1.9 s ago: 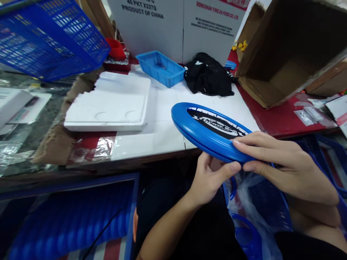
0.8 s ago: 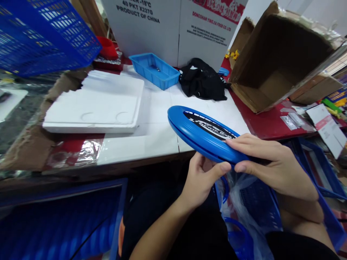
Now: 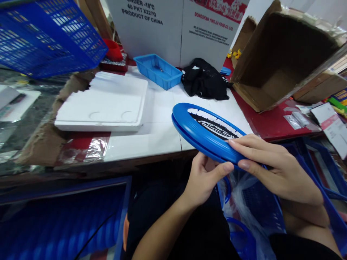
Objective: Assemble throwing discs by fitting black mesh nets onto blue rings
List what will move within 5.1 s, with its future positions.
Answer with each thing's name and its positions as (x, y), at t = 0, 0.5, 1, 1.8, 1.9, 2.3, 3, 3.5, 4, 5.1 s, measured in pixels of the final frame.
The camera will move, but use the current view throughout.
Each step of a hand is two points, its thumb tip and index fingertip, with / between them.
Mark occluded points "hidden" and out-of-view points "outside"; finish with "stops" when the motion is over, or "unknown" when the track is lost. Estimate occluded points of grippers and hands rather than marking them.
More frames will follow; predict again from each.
blue throwing disc with black mesh: (213, 133) (214, 135) (213, 136) (187, 144) (183, 146) (182, 147) (184, 143) (184, 143) (185, 146) (184, 153)
left hand: (230, 163)/(226, 148) (234, 163)/(228, 147) (211, 155)/(211, 159) (182, 166)/(174, 162) (178, 168)/(169, 163) (173, 174)/(164, 167) (174, 166)/(165, 161) (174, 166)/(165, 161) (174, 169)/(164, 163) (155, 160)/(152, 162)
right hand: (239, 163)/(224, 144) (241, 166)/(226, 146) (218, 172)/(203, 155) (220, 167)/(222, 159) unknown

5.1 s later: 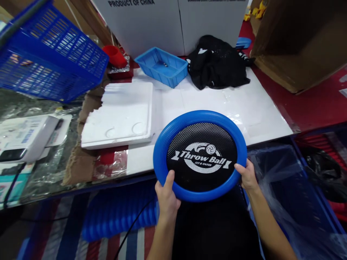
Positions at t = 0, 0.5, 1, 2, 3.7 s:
blue throwing disc with black mesh: (201, 156) (202, 167) (213, 189) (209, 184) (210, 204)
left hand: (172, 168)/(171, 167) (158, 181)/(161, 179) (196, 216)/(180, 192) unknown
right hand: (233, 163)/(234, 158) (232, 180)/(233, 164) (258, 187)/(248, 164) (247, 181)/(239, 170) (236, 214)/(237, 191)

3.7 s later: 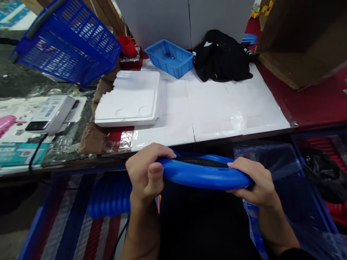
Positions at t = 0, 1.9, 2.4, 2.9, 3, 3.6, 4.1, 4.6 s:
blue throwing disc with black mesh: (202, 172) (199, 176) (205, 174) (212, 181) (211, 181) (214, 178) (213, 164) (206, 134)
left hand: (150, 170)/(174, 158) (139, 166)/(167, 160) unknown
right hand: (226, 187)/(227, 165) (228, 194)/(226, 170) (233, 191)/(235, 172) (226, 198)/(230, 178) (223, 195)/(226, 174) (216, 191)/(215, 171) (214, 166)/(214, 152) (251, 134)/(245, 129)

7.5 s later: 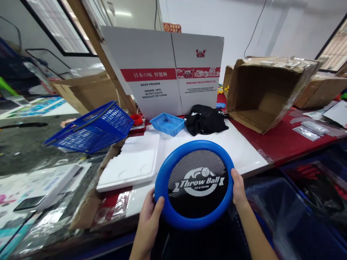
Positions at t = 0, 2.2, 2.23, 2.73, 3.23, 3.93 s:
blue throwing disc with black mesh: (195, 184) (223, 180) (224, 180) (220, 189) (227, 200) (225, 205)
left hand: (162, 193)/(162, 184) (201, 147)/(203, 157) (201, 147)/(202, 157) (201, 149)/(199, 159) (226, 189)/(214, 182) (220, 223)/(215, 200)

